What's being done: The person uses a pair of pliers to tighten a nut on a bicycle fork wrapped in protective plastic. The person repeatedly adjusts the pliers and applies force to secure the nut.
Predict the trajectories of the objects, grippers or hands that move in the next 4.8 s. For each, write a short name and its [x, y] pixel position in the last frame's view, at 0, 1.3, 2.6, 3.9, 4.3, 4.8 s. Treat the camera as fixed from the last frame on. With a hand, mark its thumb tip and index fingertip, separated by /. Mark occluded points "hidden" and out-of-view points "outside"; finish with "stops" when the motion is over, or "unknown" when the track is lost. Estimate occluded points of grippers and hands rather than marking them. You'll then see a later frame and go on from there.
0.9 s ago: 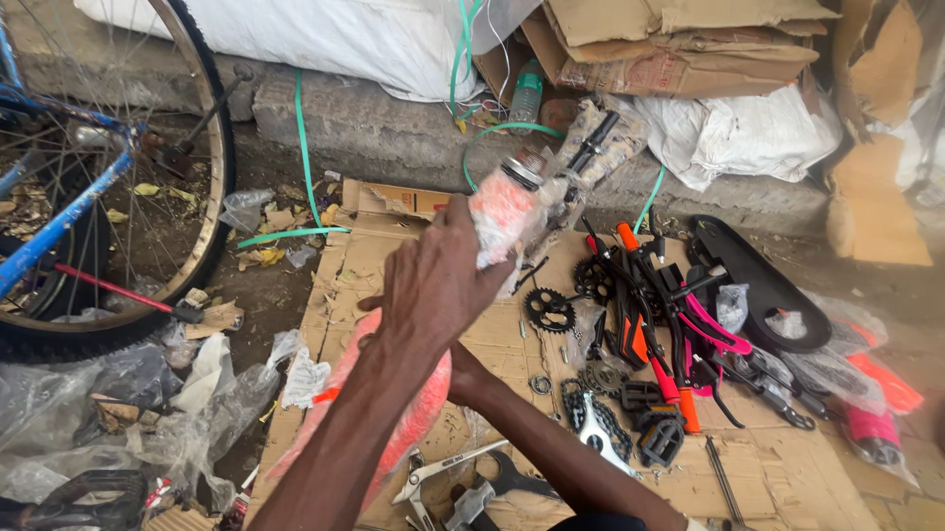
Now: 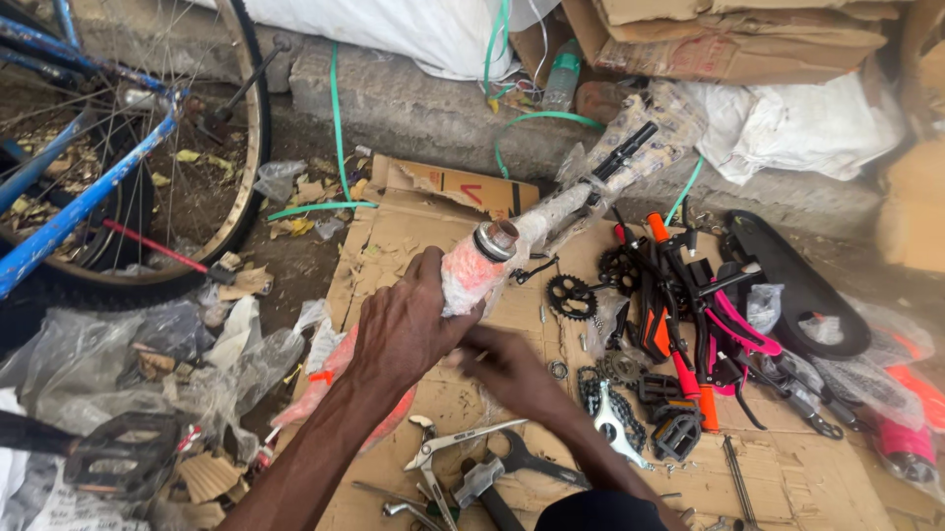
plastic-wrapped orange bicycle fork and frame: [470, 274] [401, 242] [409, 239] [404, 244] [404, 249] [410, 262]
silver slip-joint pliers: [443, 448] [443, 448] [443, 448] [486, 396] [561, 371] [602, 295]
silver headset nut: [498, 237] [424, 192] stops
left hand: [483, 307]/[439, 269] [429, 271]/[381, 267] [425, 290]/[382, 266] [420, 291]/[375, 281] [420, 291]/[382, 274] [421, 303]/[379, 282]
right hand: [457, 359]/[445, 339] [439, 206]/[393, 181] [476, 316]/[476, 278] [462, 406]/[470, 402] [534, 376]/[529, 372] [646, 347]/[615, 317]

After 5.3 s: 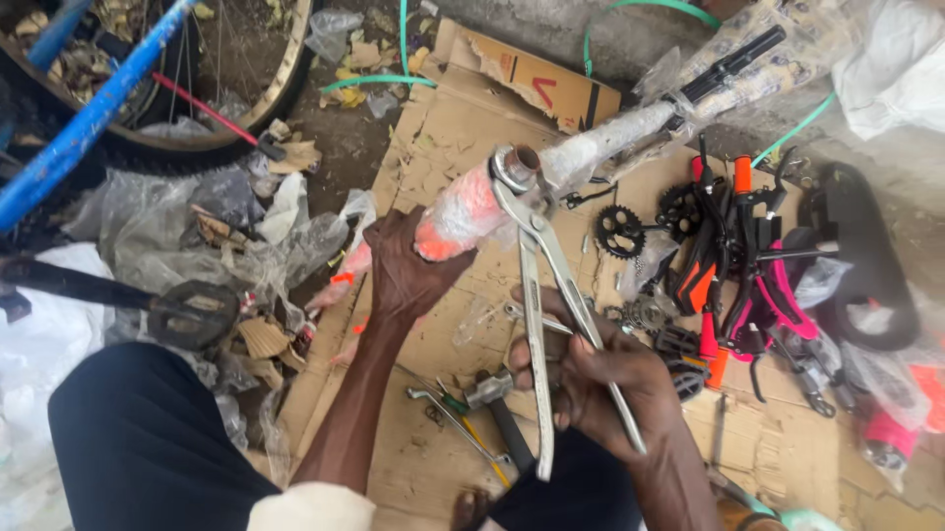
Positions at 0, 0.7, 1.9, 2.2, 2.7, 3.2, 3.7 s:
silver slip-joint pliers: [546, 280] [557, 269] [555, 285] [554, 296] [553, 272] [511, 258] [577, 257]
right hand: [583, 344]/[521, 294] [590, 305]/[525, 285] [553, 333]/[500, 304] [579, 337]/[509, 314] [575, 291]/[512, 292] [479, 272]/[454, 308] [594, 264]/[579, 323]

